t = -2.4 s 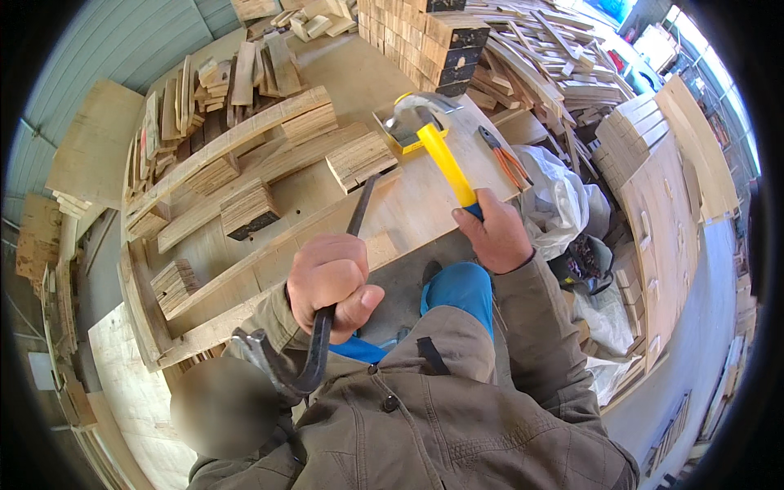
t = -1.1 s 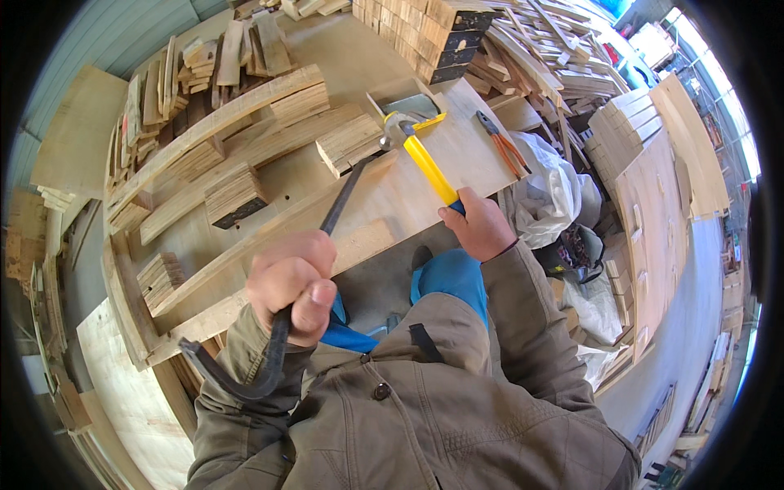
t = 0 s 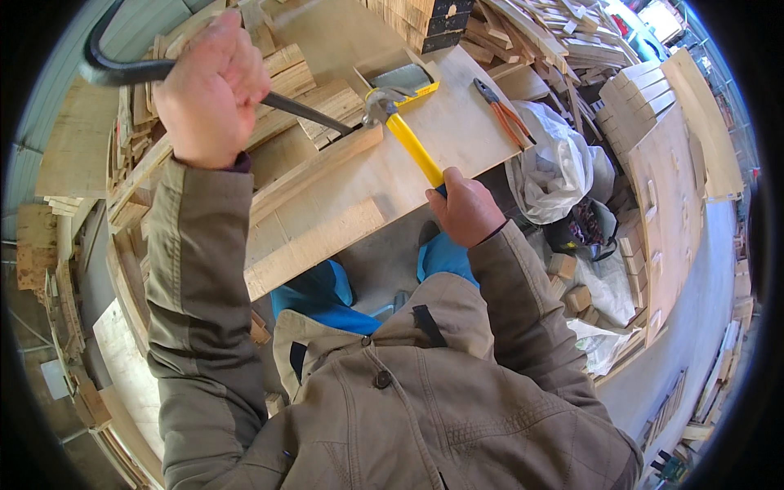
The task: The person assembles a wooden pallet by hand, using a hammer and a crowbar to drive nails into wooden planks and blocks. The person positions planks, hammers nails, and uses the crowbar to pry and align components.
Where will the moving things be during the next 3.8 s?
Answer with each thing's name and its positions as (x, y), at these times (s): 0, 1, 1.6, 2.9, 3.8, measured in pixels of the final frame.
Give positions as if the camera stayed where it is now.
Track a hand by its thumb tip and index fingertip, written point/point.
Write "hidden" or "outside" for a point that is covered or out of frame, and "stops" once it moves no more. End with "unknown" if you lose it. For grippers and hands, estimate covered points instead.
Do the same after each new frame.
black steel crowbar: (227, 83) (102, 189) (93, 368) (93, 364) (81, 353)
claw hammer with yellow and blue handle: (416, 149) (423, 157) (431, 151) (434, 152) (437, 146)
left hand: (223, 24)/(222, 71) (46, 176)/(64, 212) (65, 375)/(88, 382) (64, 363)/(85, 374) (52, 332)/(70, 348)
right hand: (429, 196)/(446, 192) (433, 204)/(452, 202) (438, 195)/(453, 197) (440, 196)/(453, 197) (445, 189)/(457, 195)

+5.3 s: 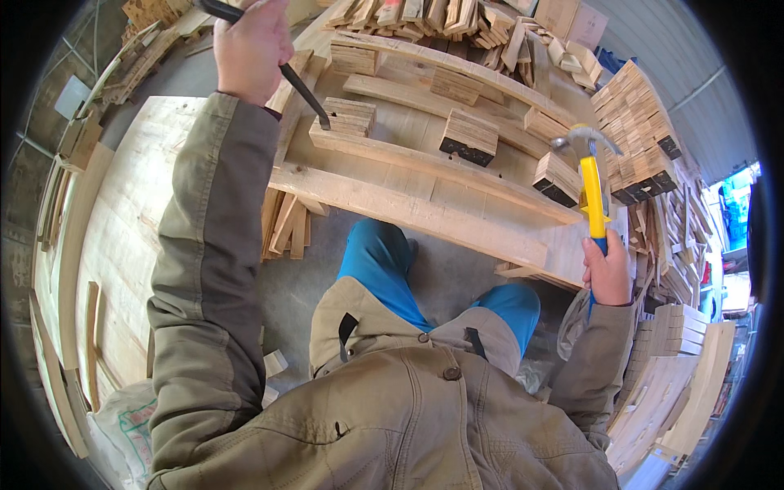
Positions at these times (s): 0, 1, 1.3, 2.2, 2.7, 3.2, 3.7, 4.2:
black steel crowbar: (267, 47) (299, 42) (290, 43) (293, 43) (289, 47) (288, 50) (294, 48) (309, 49)
claw hammer with yellow and blue handle: (593, 194) hidden outside hidden hidden outside hidden hidden
left hand: outside/(271, 21) (328, 3)/(318, 28) (318, 1)/(305, 29) (322, 5)/(308, 32) (319, 4)/(297, 30) (319, 4)/(300, 29) (328, 3)/(310, 26) (342, 12)/(332, 37)
right hand: (587, 238)/(590, 243) (591, 11)/(583, 17) (553, 26)/(558, 16) unknown

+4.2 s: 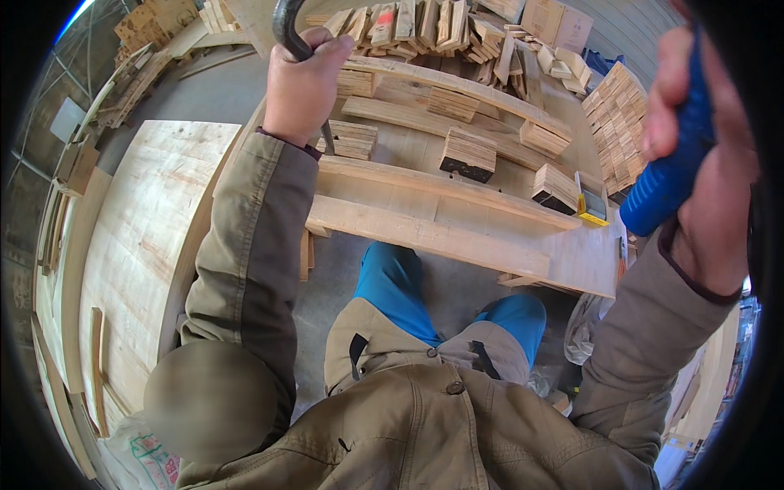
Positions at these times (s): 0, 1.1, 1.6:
black steel crowbar: (312, 80) (299, 87) (297, 91)
claw hammer with yellow and blue handle: (692, 67) (564, 64) (498, 72)
left hand: (344, 41)/(335, 67) (335, 46)/(317, 71) (330, 48)/(316, 69)
right hand: (682, 24)/outside (567, 134)/(569, 89) (523, 152)/(535, 108)

